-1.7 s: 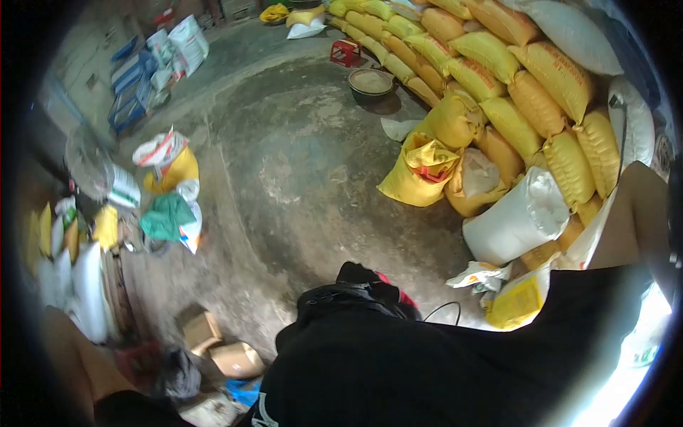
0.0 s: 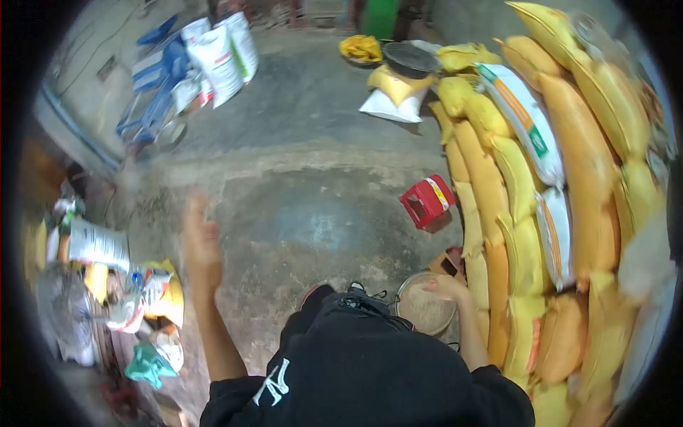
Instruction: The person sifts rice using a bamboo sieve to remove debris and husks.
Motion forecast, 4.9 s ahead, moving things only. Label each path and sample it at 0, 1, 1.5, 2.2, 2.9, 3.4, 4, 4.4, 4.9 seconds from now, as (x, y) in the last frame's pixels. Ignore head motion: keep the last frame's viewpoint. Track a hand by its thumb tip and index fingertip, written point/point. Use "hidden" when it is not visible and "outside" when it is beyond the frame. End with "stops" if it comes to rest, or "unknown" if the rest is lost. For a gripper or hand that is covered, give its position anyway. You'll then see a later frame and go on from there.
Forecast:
round bamboo sieve: (426, 304) (426, 304) (426, 304) (426, 304) (425, 304) (419, 307) (358, 255) (360, 236) (360, 232)
shiny metal basin: hidden hidden (423, 304) (423, 304) (422, 305) (419, 310) (356, 259) (360, 240) (361, 235)
right hand: (425, 285)/(427, 273) (363, 146)/(360, 148) (393, 153)/(392, 153) (411, 235)/(406, 233) (403, 300)/(396, 301) (393, 300)/(391, 297) (342, 227)/(338, 228) (357, 208)/(353, 205) (363, 201)/(359, 199)

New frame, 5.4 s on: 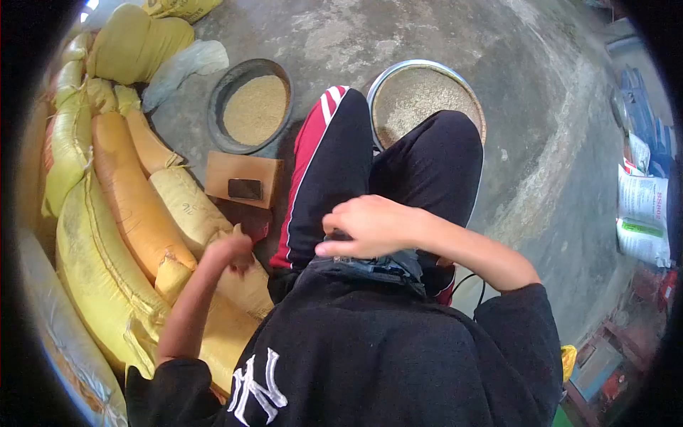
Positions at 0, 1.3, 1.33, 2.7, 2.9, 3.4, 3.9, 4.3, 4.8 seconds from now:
round bamboo sieve: (427, 112) (427, 112) (427, 112) (427, 117) (424, 110) (415, 84) (415, 89) (428, 104) (433, 49)
dark basin of grain: (251, 107) (251, 107) (251, 107) (251, 107) (247, 121) (247, 122) (273, 104) (312, 87) (306, 88)
left hand: (244, 262)/(236, 260) (318, 283)/(313, 275) (329, 280)/(323, 271) (222, 145)/(227, 148) (244, 146)/(246, 157) (252, 145)/(235, 157) (268, 132)/(252, 140) (294, 119)/(273, 123) (305, 89)/(302, 95)
right hand: (327, 257)/(341, 235) (460, 351)/(460, 346) (458, 355)/(458, 349) (448, 164)/(440, 168) (440, 163)/(434, 164) (427, 135)/(423, 136) (433, 141)/(430, 143) (460, 151)/(462, 148) (474, 107)/(470, 102)

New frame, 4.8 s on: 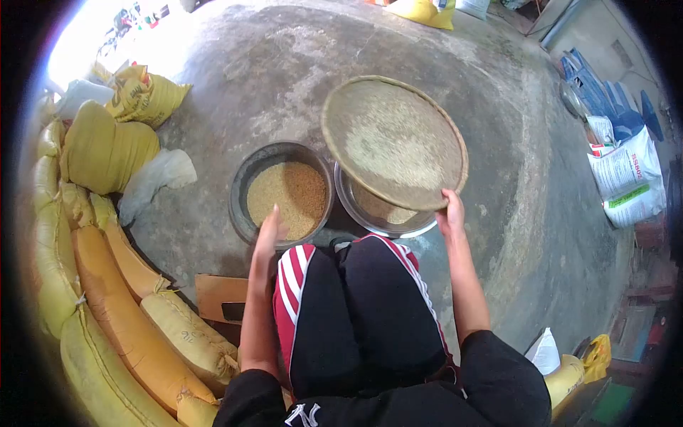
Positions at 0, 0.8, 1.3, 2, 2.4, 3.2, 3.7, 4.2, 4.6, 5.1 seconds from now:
round bamboo sieve: (395, 142) (340, 152) (370, 139) (412, 153) (391, 142) (393, 147) (377, 147) (376, 145) (384, 152) (394, 154)
shiny metal basin: (386, 203) (386, 203) (407, 179) (420, 167) (433, 152) stops
left hand: (278, 212)/(276, 215) (299, 190)/(298, 176) (339, 177)/(337, 171) (368, 177)/(376, 160) (359, 167)/(358, 158) (367, 176)/(362, 177) (356, 180)/(345, 180) (358, 171)/(354, 171) (358, 167)/(354, 166) (357, 163)/(353, 163)
right hand: (447, 192)/(443, 186) (432, 190)/(422, 190) (431, 221)/(425, 224) (431, 216)/(431, 217) (423, 198)/(430, 200) (421, 182)/(427, 177) (395, 175)/(403, 168) (416, 192)/(416, 192) (416, 197)/(414, 203) (394, 202)/(397, 205)

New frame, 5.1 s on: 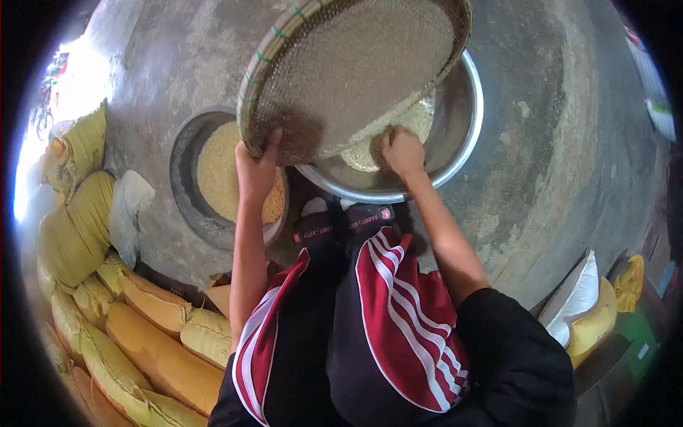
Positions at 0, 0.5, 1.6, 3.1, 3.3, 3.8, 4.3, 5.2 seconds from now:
round bamboo sieve: (352, 69) (238, 80) (296, 91) (275, 101) (285, 105) (294, 104) (280, 118) (170, 187)
left hand: (277, 130)/(275, 129) (208, 151)/(199, 141) (257, 160)/(254, 147) (248, 167)/(244, 153) (254, 169)/(252, 155) (259, 172)/(260, 156) (249, 192)/(250, 175) unknown
right hand: (383, 138)/(389, 138) (349, 161)/(341, 147) (293, 101)/(301, 85) (406, 86)/(410, 90) (310, 79)/(319, 75) (322, 86)/(296, 61) (354, 86)/(351, 65) (487, 292)/(470, 169)

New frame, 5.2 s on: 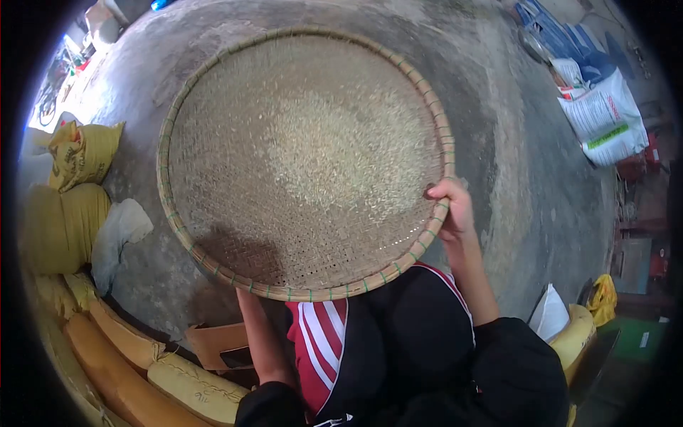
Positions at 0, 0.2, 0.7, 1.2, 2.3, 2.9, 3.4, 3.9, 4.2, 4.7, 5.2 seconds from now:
round bamboo sieve: (306, 163) (345, 153) (355, 188) (359, 181) (361, 178) (363, 170) (358, 164) (370, 176) (379, 182) (369, 175) (387, 181)
right hand: (433, 189)/(420, 165) (473, 197)/(466, 168) (495, 264)/(488, 222) (494, 261)/(490, 211) (494, 260)/(494, 217) (486, 242)/(478, 241) (491, 251)/(485, 235) (505, 252)/(490, 222) (498, 253)/(492, 229) (488, 238)/(482, 215) (501, 231)/(492, 211)

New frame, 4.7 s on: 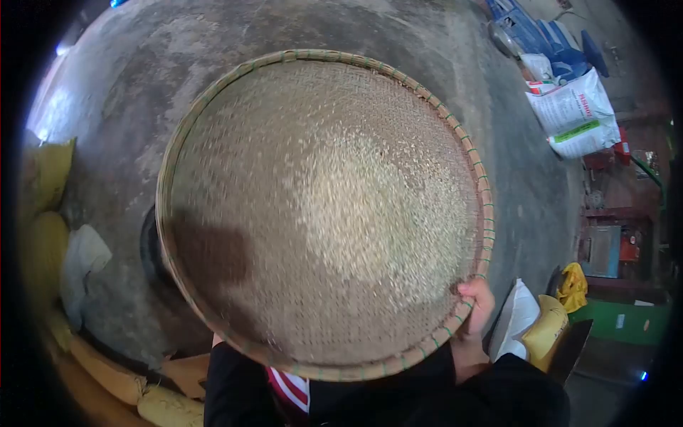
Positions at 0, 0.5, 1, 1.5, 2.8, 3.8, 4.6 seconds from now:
round bamboo sieve: (326, 215) (347, 260) (339, 318) (323, 414) (320, 420) (330, 395) (318, 379)
right hand: (460, 284)/(454, 256) (476, 290)/(467, 269) (505, 312)/(492, 291) (446, 364)/(435, 348) (453, 372)/(433, 349) (440, 349)/(435, 333) (356, 401)/(358, 394)

